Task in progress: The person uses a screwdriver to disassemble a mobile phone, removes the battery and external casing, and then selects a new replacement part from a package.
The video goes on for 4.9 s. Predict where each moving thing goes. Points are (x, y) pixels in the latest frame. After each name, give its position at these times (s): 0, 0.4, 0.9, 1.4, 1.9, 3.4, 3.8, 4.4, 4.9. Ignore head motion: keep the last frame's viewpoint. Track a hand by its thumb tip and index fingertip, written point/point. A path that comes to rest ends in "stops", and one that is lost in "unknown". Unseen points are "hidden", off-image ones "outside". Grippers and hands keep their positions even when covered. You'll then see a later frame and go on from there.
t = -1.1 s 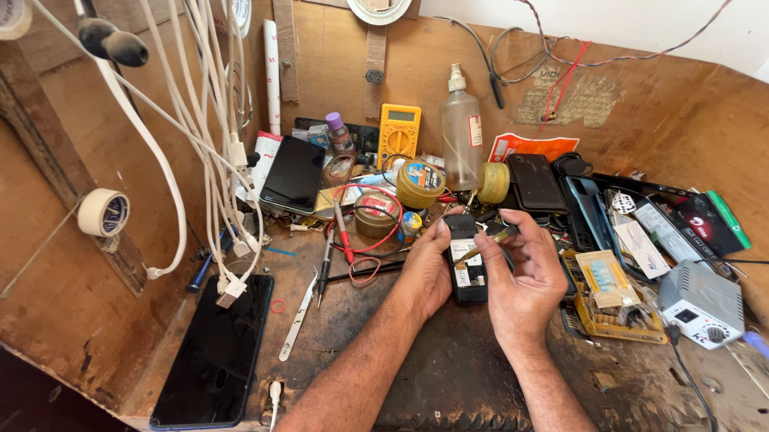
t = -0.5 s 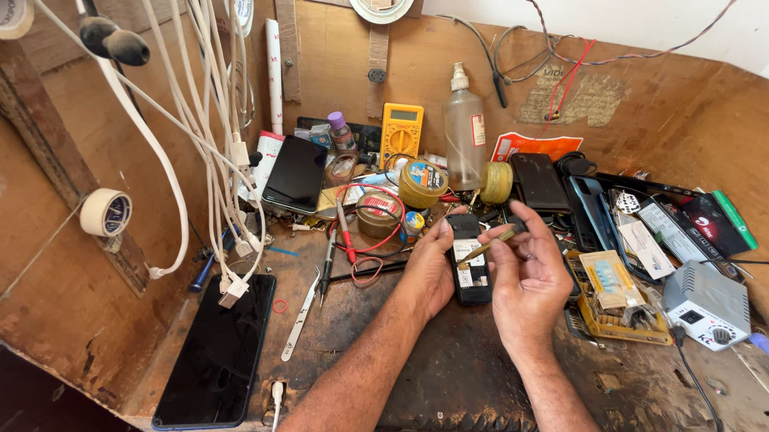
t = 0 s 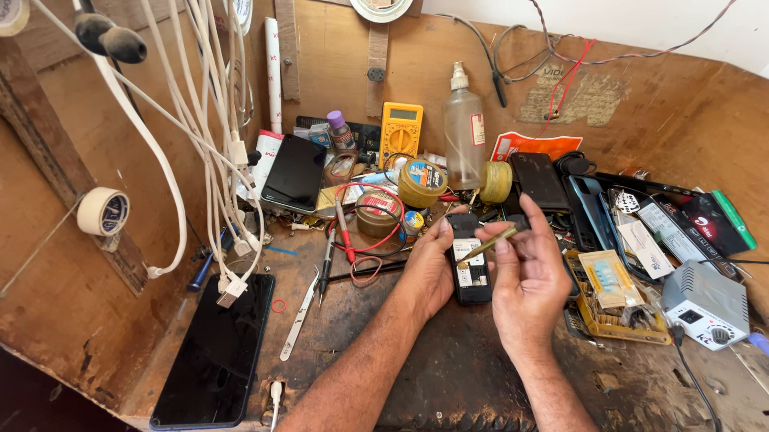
black keypad phone with open back: (469, 259) (468, 263) (465, 255) (467, 253) (468, 249) (473, 276) (465, 275) (461, 292) (459, 291)
yellow-green precision screwdriver: (493, 241) (505, 242) (503, 270) (503, 273) (525, 277) (544, 275) (541, 248) (531, 222) (524, 224)
left hand: (444, 223)/(466, 211) (444, 226)/(463, 213) (450, 223)/(457, 206) (466, 229)/(461, 200) (472, 229)/(463, 198) (478, 268)/(485, 262) (476, 255)/(485, 241) (477, 274)/(487, 250) (476, 276)/(485, 253)
right hand: (499, 244)/(521, 204) (512, 241)/(553, 198) (469, 262)/(472, 259) (468, 264)/(476, 267) (492, 272)/(498, 275) (519, 248)/(515, 253) (550, 230)/(533, 227) (523, 219)/(575, 185) (515, 228)/(557, 192)

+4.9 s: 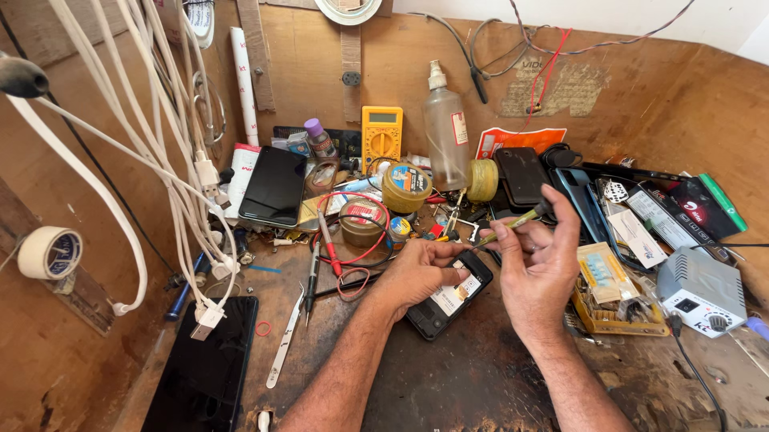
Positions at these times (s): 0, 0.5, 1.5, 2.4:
yellow-green precision screwdriver: (512, 223) (490, 226) stops
right hand: (502, 228)/(544, 188) (477, 232)/(508, 189) (471, 228)/(500, 184) (473, 225)/(498, 184)

